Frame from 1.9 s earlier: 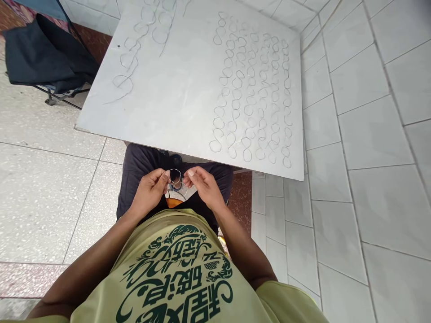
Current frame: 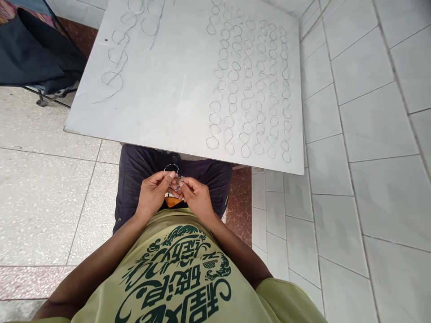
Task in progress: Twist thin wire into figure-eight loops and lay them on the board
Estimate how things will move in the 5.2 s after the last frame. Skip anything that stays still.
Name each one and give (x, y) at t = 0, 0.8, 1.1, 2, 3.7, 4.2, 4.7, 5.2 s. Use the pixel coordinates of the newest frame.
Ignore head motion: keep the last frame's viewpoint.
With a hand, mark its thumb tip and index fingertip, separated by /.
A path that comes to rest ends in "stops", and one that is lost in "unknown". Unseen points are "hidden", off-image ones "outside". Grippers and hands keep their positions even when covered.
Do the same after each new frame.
thin wire figure-eight loop: (173, 175) (172, 175) (174, 172) (176, 96) (208, 35) (207, 37) stops
left hand: (175, 174)/(177, 178) (177, 174)/(179, 175) (178, 180)/(178, 180) (173, 104)/(169, 114) (211, 54)/(211, 37) (206, 62)/(203, 47) (197, 54)/(189, 32) (174, 81)/(159, 64)
right hand: (180, 183)/(176, 187) (184, 181)/(178, 183) (184, 177)/(178, 174) (201, 181)/(196, 189) unknown

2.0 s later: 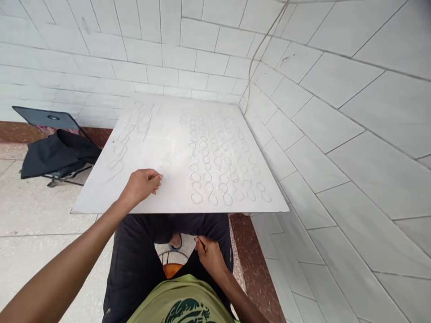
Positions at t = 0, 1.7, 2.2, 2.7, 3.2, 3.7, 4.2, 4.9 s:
thin wire figure-eight loop: (165, 170) (184, 127) stops
thin wire piece: hidden hidden hidden hidden hidden hidden (157, 204) (145, 207)
left hand: (163, 177)/(160, 184) (188, 136)/(187, 127) (185, 142)/(183, 133) (178, 139)/(171, 129) (164, 158)/(153, 149) (161, 216)/(167, 203) (150, 226)/(157, 208) (152, 213)/(158, 209)

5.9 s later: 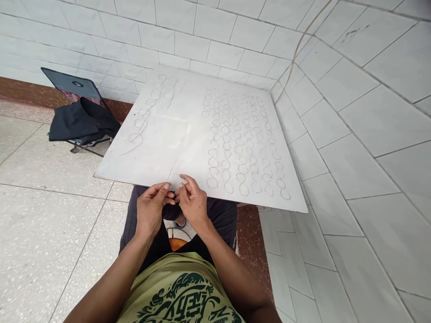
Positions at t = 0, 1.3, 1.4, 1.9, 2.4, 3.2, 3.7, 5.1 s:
thin wire piece: (169, 179) (180, 188) (180, 190) (181, 201) (173, 225) (173, 219) (176, 223) (182, 221)
left hand: (171, 187)/(171, 186) (178, 193)/(178, 192) (178, 193)/(177, 192) (180, 201)/(178, 205) (174, 224)/(173, 225) (173, 222)/(171, 223) (179, 227)/(174, 234) (181, 212)/(179, 232)
right hand: (182, 186)/(179, 177) (184, 192)/(177, 192) (183, 194)/(176, 195) (186, 199)/(178, 199) (191, 213)/(184, 220) (192, 205)/(185, 206) (188, 209)/(181, 204) (191, 209)/(183, 203)

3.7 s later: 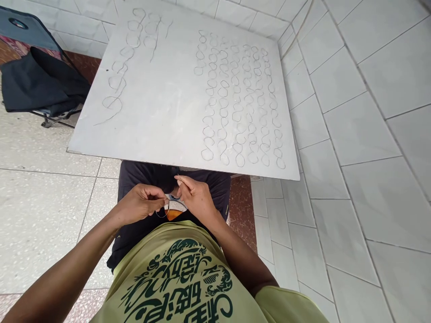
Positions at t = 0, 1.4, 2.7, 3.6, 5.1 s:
thin wire piece: (168, 198) (174, 195) (171, 189) (171, 190) (167, 188)
left hand: (171, 202)/(166, 208) (173, 187)/(171, 206) (166, 188)/(168, 175) (163, 194)/(173, 180) (157, 184)/(160, 182)
right hand: (180, 183)/(172, 179) (183, 183)/(174, 178) (173, 194)/(177, 202) (174, 192)/(180, 200) (170, 199)/(169, 201)

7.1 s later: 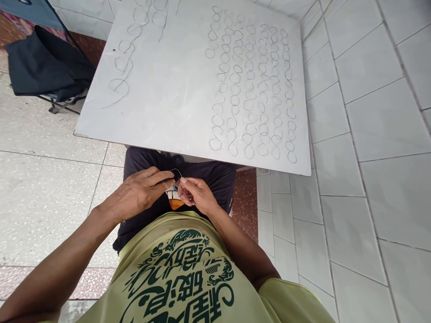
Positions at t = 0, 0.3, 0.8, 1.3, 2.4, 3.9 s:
thin wire piece: (177, 177) (175, 176) (174, 179) (175, 183) (170, 180) (168, 184)
left hand: (163, 189)/(177, 186) (169, 188)/(177, 189) (166, 184)/(177, 170) (167, 184)/(176, 184) (161, 188)/(172, 174) (162, 195)/(170, 191)
right hand: (182, 178)/(180, 194) (182, 175)/(177, 193) (183, 175)/(178, 197) (178, 175)/(180, 194) (176, 176)/(181, 196) (173, 188)/(177, 198)

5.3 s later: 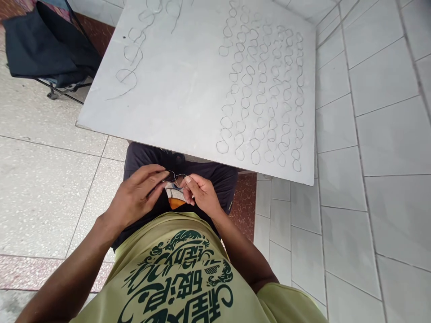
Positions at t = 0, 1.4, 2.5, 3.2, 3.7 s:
thin wire piece: (175, 179) (179, 164) (187, 176) (189, 175) (188, 153)
left hand: (162, 186)/(169, 174) (176, 173)/(176, 171) (178, 183)/(183, 184) (180, 182)/(182, 183) (177, 161)/(179, 161)
right hand: (187, 178)/(182, 188) (188, 173)/(176, 177) (194, 171)/(187, 166) (197, 165)/(198, 167) (209, 174)/(204, 181)

